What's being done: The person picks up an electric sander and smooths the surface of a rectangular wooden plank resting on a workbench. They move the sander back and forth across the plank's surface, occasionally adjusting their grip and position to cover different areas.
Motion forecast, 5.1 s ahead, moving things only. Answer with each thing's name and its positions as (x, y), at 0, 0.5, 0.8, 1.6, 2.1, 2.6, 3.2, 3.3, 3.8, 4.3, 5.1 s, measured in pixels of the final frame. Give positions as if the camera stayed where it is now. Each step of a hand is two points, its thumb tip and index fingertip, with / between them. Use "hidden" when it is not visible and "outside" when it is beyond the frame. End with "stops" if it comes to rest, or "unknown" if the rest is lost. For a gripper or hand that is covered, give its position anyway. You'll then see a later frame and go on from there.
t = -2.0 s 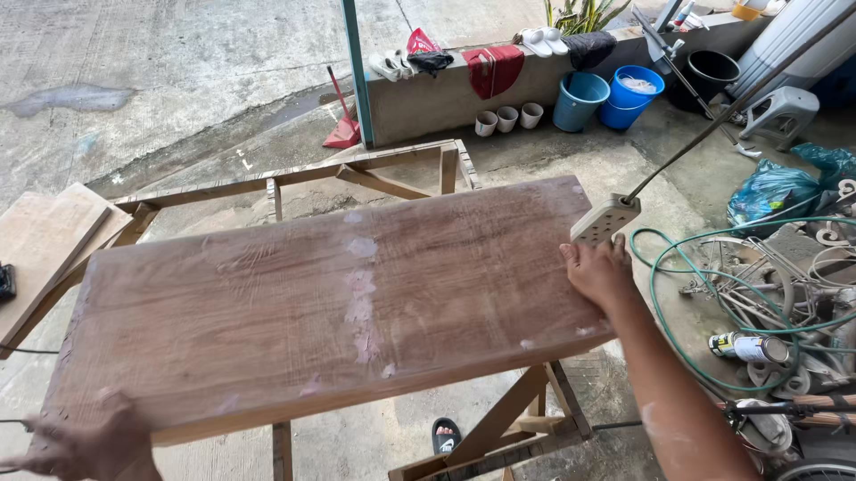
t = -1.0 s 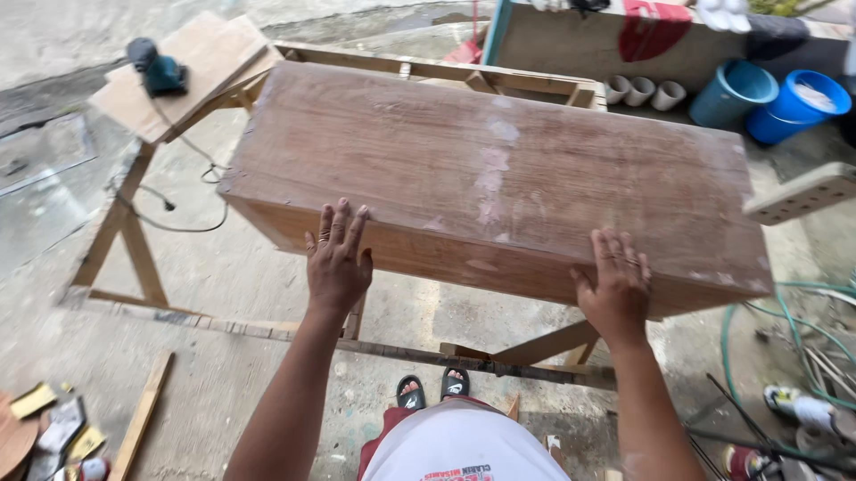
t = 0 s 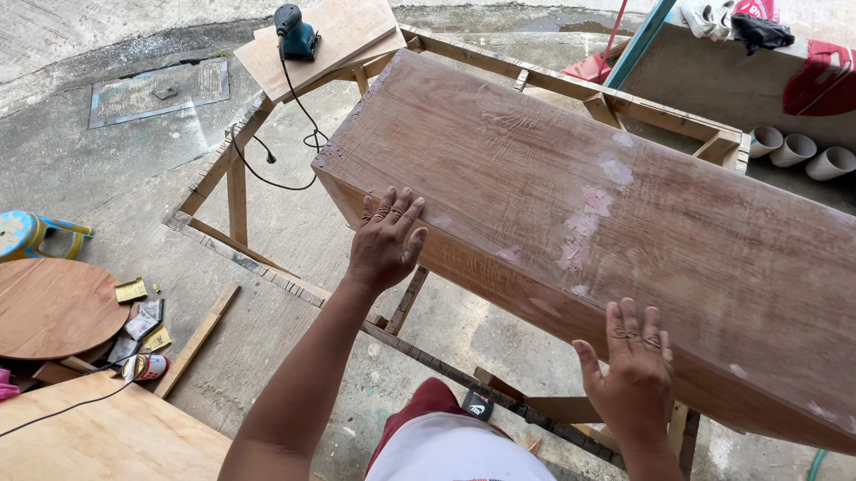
left hand: (424, 231)/(421, 199) (373, 161)/(360, 135) (385, 128)/(371, 101) (481, 280)/(486, 223) (528, 321)/(547, 273) (530, 310)/(551, 270) (382, 260)/(361, 232) (348, 280)/(332, 264) (240, 275)/(245, 255) (176, 250)/(180, 238) (200, 163)/(204, 155)
right hand: (576, 349)/(613, 304) (470, 280)/(501, 242) (394, 234)/(418, 202) (546, 295)/(596, 277) (738, 382)/(769, 358) (794, 381)/(845, 389) (440, 323)/(440, 316) (417, 318)/(412, 316) (241, 251)/(236, 243) (166, 180)/(168, 174) (257, 23)/outside

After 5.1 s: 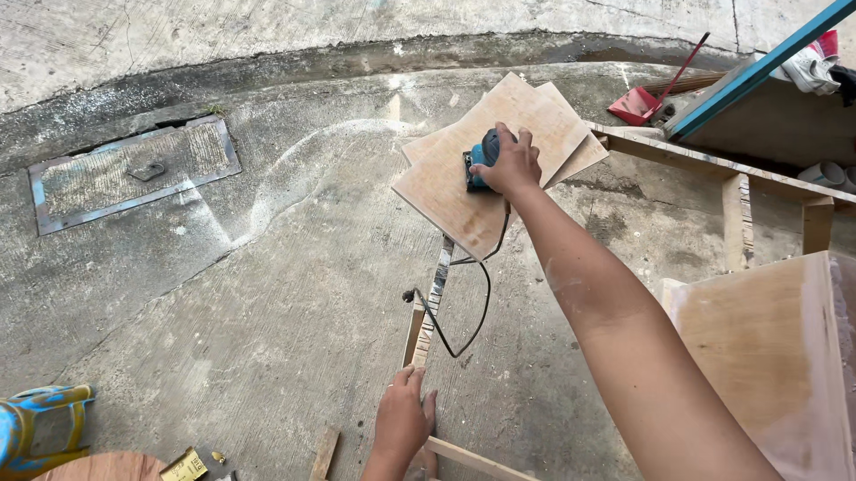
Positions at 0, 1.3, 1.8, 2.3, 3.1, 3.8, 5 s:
teal electric palm sander: (487, 162) (630, 390) outside outside outside stops
left hand: (435, 392)/(421, 369) (407, 326)/(393, 302) outside outside outside outside outside
right hand: (471, 166)/(499, 124) (676, 393)/(650, 383) outside outside outside outside outside

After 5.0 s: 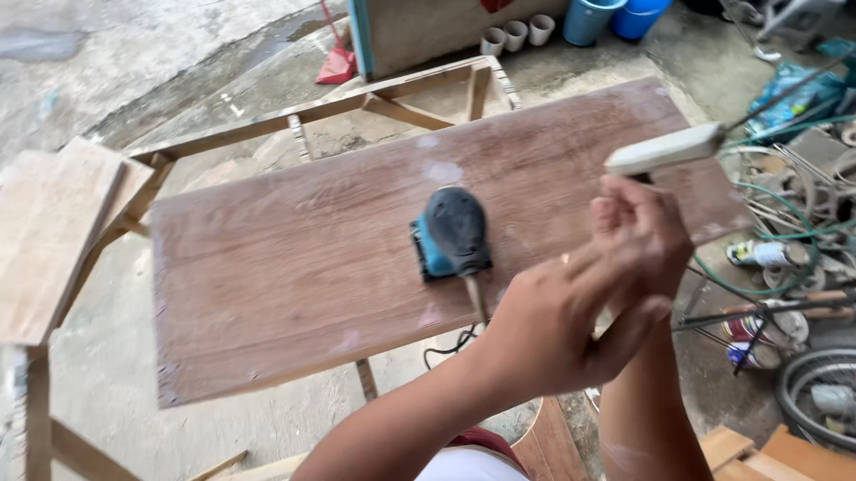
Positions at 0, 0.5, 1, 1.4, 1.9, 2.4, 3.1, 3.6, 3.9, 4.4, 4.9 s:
teal electric palm sander: (451, 235) (435, 238) (443, 229) (378, 260) (409, 304) (389, 291) (390, 285) (379, 298) (407, 285) (235, 364) (422, 282)
off-white power strip: (663, 150) hidden hidden hidden (687, 153) stops
left hand: (656, 307)/(659, 264) (133, 351)/(125, 331) (144, 342)/(170, 345) (137, 357)/(168, 334) (164, 365)/(167, 337) (142, 372)/(155, 336) (139, 372)/(155, 337) (139, 373)/(154, 339) (141, 373)/(159, 339) (142, 366)/(153, 335) (142, 376)/(162, 341)
right hand: (608, 196)/(611, 180) (405, 233)/(433, 195) (414, 218)/(441, 181) (338, 263)/(358, 221) (385, 307)/(391, 267) (359, 288)/(374, 248) (358, 279)/(379, 239) (342, 292)/(364, 252) (377, 278)/(393, 240) (211, 384)/(202, 331) (399, 278)/(407, 238)

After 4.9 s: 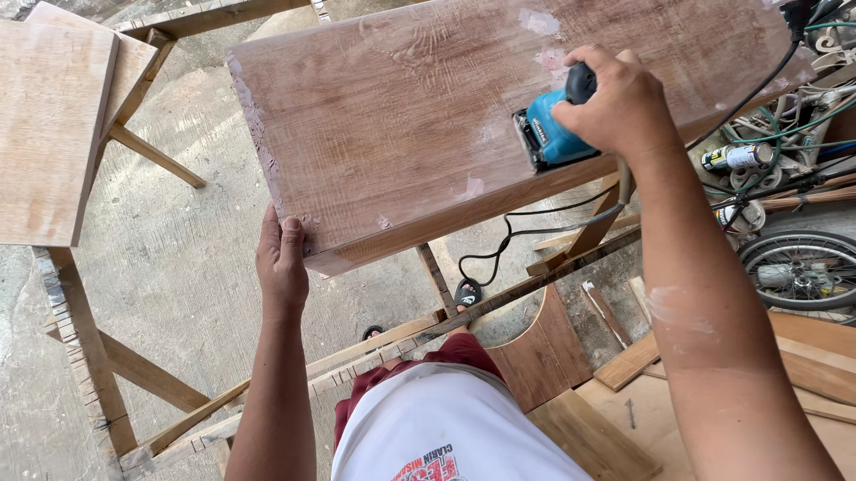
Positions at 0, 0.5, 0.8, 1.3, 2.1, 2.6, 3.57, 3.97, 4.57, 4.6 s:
teal electric palm sander: (556, 124) (574, 99) (572, 99) (574, 127) (585, 143) (570, 126) (570, 118) (569, 126) (568, 108) (568, 111)
left hand: (289, 220)/(289, 194) (289, 211)/(249, 185) (589, 47)/(573, 15) (645, 10)/(614, 40) (648, 30)/(622, 55) (628, 15)/(607, 36) unknown
right hand: (561, 105)/(566, 64) (572, 74)/(586, 39) (576, 58)/(573, 29) (560, 89)/(566, 52) (574, 107)/(574, 73) (558, 90)/(558, 61) (559, 79)/(557, 51) (553, 91)/(551, 64) (585, 112)/(585, 84) (587, 116)/(587, 88)

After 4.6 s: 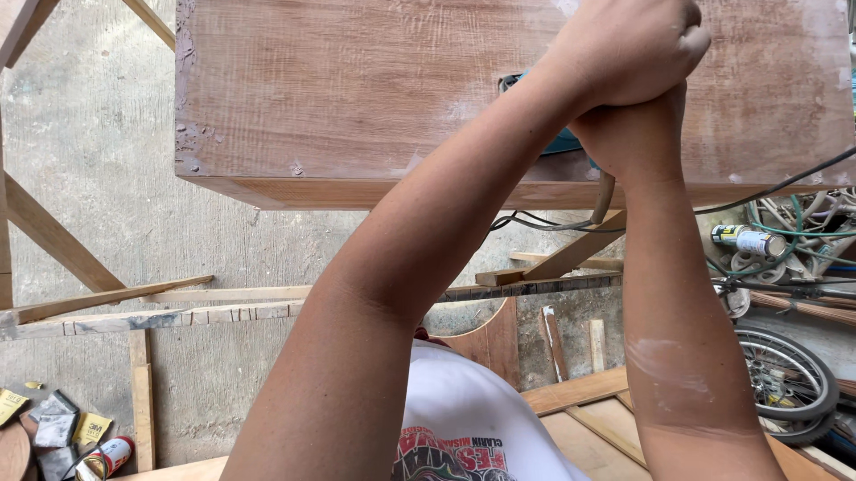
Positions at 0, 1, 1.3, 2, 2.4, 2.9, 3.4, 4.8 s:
teal electric palm sander: (559, 131) (561, 92) (579, 101) (662, 134) (650, 120) (647, 139) (644, 117) (636, 117)
right hand: (582, 144)/(594, 113) (606, 219)/(627, 193) (592, 150)/(626, 111) (647, 161)/(708, 130) (647, 153)/(702, 122) (653, 170)/(697, 127) (654, 152)/(697, 104) (643, 146)/(680, 91)

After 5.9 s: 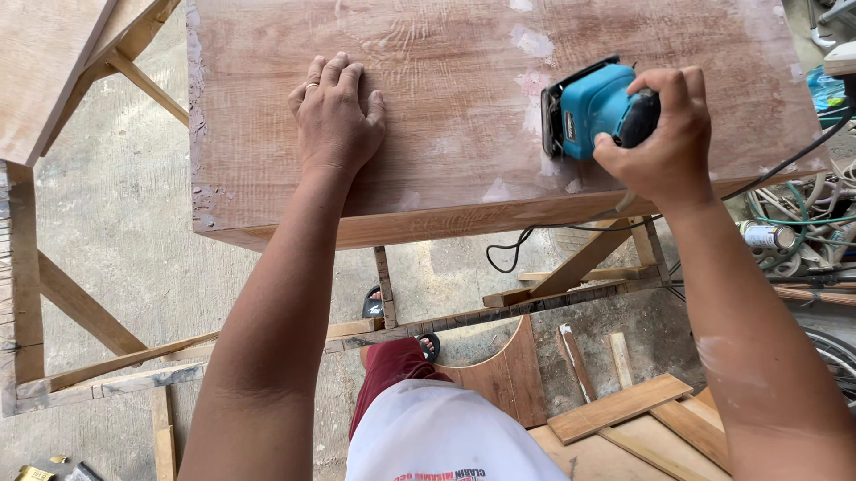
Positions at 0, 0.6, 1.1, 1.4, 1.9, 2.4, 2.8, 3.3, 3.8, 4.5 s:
teal electric palm sander: (599, 110) (629, 146) (650, 144) (604, 166) (611, 152) (618, 157) (591, 156) (569, 99) (561, 56) (549, 51)
right hand: (605, 135)/(640, 90) (636, 173)/(668, 126) (652, 172)/(689, 128) (618, 197)/(636, 152) (622, 177)/(647, 131) (625, 188)/(653, 137) (603, 188)/(625, 139) (581, 123)/(607, 70) (572, 65)/(601, 23) (559, 63)/(581, 11)

